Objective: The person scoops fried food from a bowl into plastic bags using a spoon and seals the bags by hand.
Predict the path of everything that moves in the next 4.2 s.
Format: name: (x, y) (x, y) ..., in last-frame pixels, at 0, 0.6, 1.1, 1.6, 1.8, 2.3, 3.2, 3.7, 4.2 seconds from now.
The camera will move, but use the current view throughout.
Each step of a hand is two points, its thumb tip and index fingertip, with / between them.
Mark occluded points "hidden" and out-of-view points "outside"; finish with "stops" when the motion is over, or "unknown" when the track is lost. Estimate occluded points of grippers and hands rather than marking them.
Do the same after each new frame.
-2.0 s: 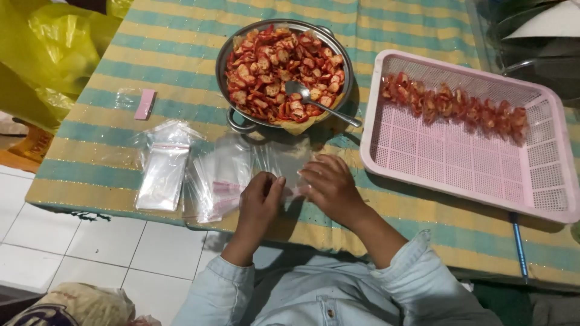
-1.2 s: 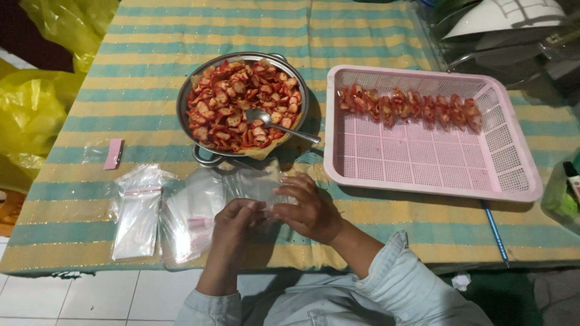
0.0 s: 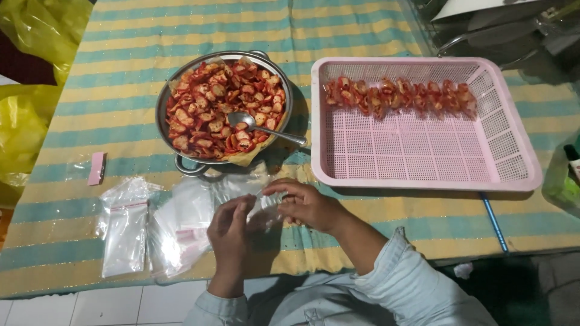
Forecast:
metal spoon: (263, 129) (263, 129) (263, 129) (263, 129) (263, 129) (263, 129) (256, 105) (253, 119) (254, 116)
small clear plastic bag: (259, 205) (270, 218) (256, 205) (254, 206) (252, 206) (230, 193) stops
left hand: (245, 204)/(248, 203) (281, 216)/(284, 213) (240, 202)/(203, 183) (259, 208)/(225, 184) (243, 202)/(229, 193) (198, 194)/(190, 187) (202, 190)/(201, 184) (205, 191)/(202, 185) (198, 191)/(199, 185)
right hand: (279, 206)/(264, 195) (297, 228)/(256, 197) (274, 239)/(251, 207) (278, 237)/(245, 212) (268, 231)/(243, 216) (293, 163)/(287, 157) (266, 108)/(274, 111) (263, 119)/(268, 122) (262, 115)/(270, 119)

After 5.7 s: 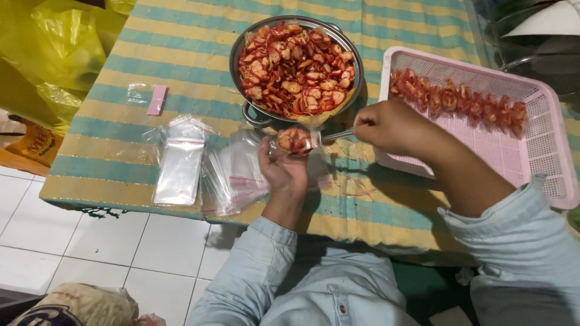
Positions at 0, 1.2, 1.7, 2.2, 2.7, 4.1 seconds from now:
metal spoon: (326, 138) (340, 92) (333, 91) (332, 96) (339, 89) (334, 88)
right hand: (357, 134)/(365, 142) (356, 94)/(357, 98) (354, 89)/(359, 96) (350, 94)/(352, 100) (363, 87)/(360, 90) (356, 90)/(353, 93)

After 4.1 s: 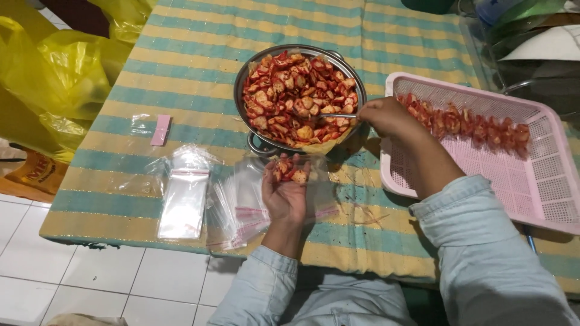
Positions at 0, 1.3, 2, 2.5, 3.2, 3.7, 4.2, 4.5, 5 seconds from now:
metal spoon: (337, 115) (320, 171) (333, 172) (351, 123) (342, 127) stops
small clear plastic bag: (293, 170) (291, 173) (287, 174) (289, 174) (319, 195) (358, 207) (375, 228) (359, 228) (356, 230)
left hand: (270, 171)/(272, 164) (264, 171)/(266, 161) (274, 172)/(261, 162) (276, 171)/(264, 161) (303, 188)/(299, 170) (332, 208)/(328, 183) (362, 221)/(359, 211) (350, 216)/(345, 209) (345, 212)/(336, 214)
right hand: (360, 117)/(356, 120) (340, 174)/(342, 177) (366, 179)/(368, 176) (376, 143)/(372, 139) (336, 210)/(332, 184) (369, 198)/(373, 197) (381, 204)/(380, 203) (367, 223)/(363, 201) (367, 209)/(369, 205)

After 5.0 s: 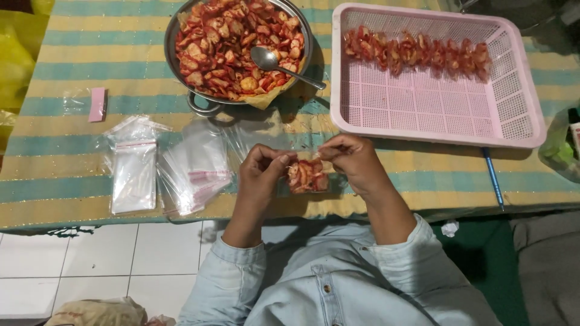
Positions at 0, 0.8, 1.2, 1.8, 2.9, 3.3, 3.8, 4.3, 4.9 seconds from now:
small clear plastic bag: (307, 173) (300, 171) (303, 187) (308, 188) (311, 193) (296, 179) (297, 170) (300, 175) (305, 174)
left hand: (288, 155)/(282, 159) (285, 157)/(284, 139) (299, 176)/(301, 148) (298, 178)/(303, 154) (307, 182)/(314, 157) (281, 166)/(276, 153) (280, 154)/(277, 155) (282, 160)/(279, 151) (276, 169)/(278, 175)
right hand: (320, 152)/(321, 148) (316, 142)/(318, 133) (299, 145)/(294, 146) (367, 118)/(360, 121) (323, 142)/(320, 150) (417, 108)/(408, 113) (316, 154)/(315, 137) (315, 155)/(315, 148) (327, 157)/(321, 156)

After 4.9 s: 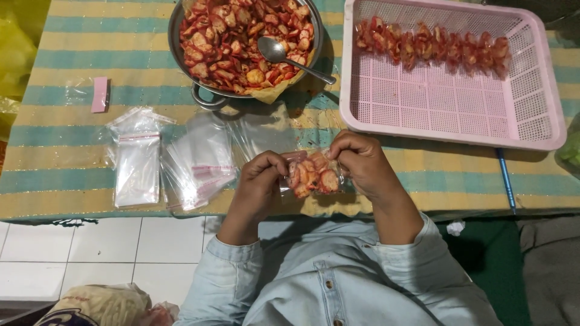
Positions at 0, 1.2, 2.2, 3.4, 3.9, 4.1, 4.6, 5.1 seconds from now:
small clear plastic bag: (313, 174) (303, 168) (349, 151) (362, 72) stops
left hand: (282, 168)/(284, 175) (306, 180)/(283, 164) (287, 180)/(283, 155) (273, 163)/(261, 138) (267, 156)/(235, 138) (276, 155)/(241, 143) (238, 158)/(206, 129) (234, 160)/(217, 146)
right hand: (335, 156)/(329, 156) (315, 165)/(314, 150) (370, 155)/(366, 131) (335, 122)/(338, 117) (294, 146)/(278, 127) (283, 137)/(292, 136) (292, 135)/(285, 124) (269, 165)/(268, 145)

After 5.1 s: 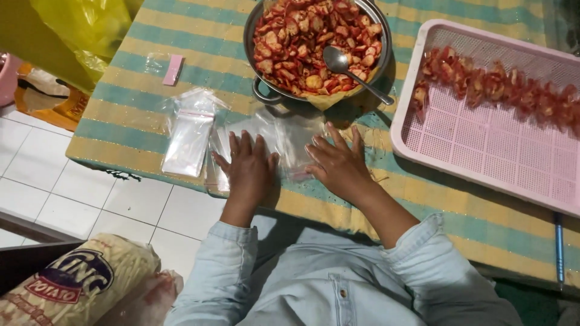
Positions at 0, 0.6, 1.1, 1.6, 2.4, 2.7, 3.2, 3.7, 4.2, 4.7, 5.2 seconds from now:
small clear plastic bag: (301, 148) (306, 148) (305, 136) (305, 144) (304, 149) (306, 149) (313, 156) (316, 149) (330, 153) (299, 134) (301, 144)
left hand: (274, 155)/(261, 138) (262, 152)/(261, 145) (308, 154)/(295, 134) (274, 135)/(275, 138) (263, 128)/(263, 135) (275, 133)/(275, 141) (316, 142)/(313, 140) (309, 152)/(277, 118) (312, 137)/(301, 122) (276, 125)/(271, 114) (277, 130)/(277, 118)
right hand: (305, 167)/(309, 148) (321, 156)/(315, 148) (318, 161)/(311, 156) (336, 146)/(332, 132) (338, 147)/(342, 139) (325, 163)/(315, 139) (340, 177)/(317, 135) (314, 174)/(303, 140) (324, 178)/(306, 151) (378, 133)/(375, 122) (365, 95)/(375, 76)

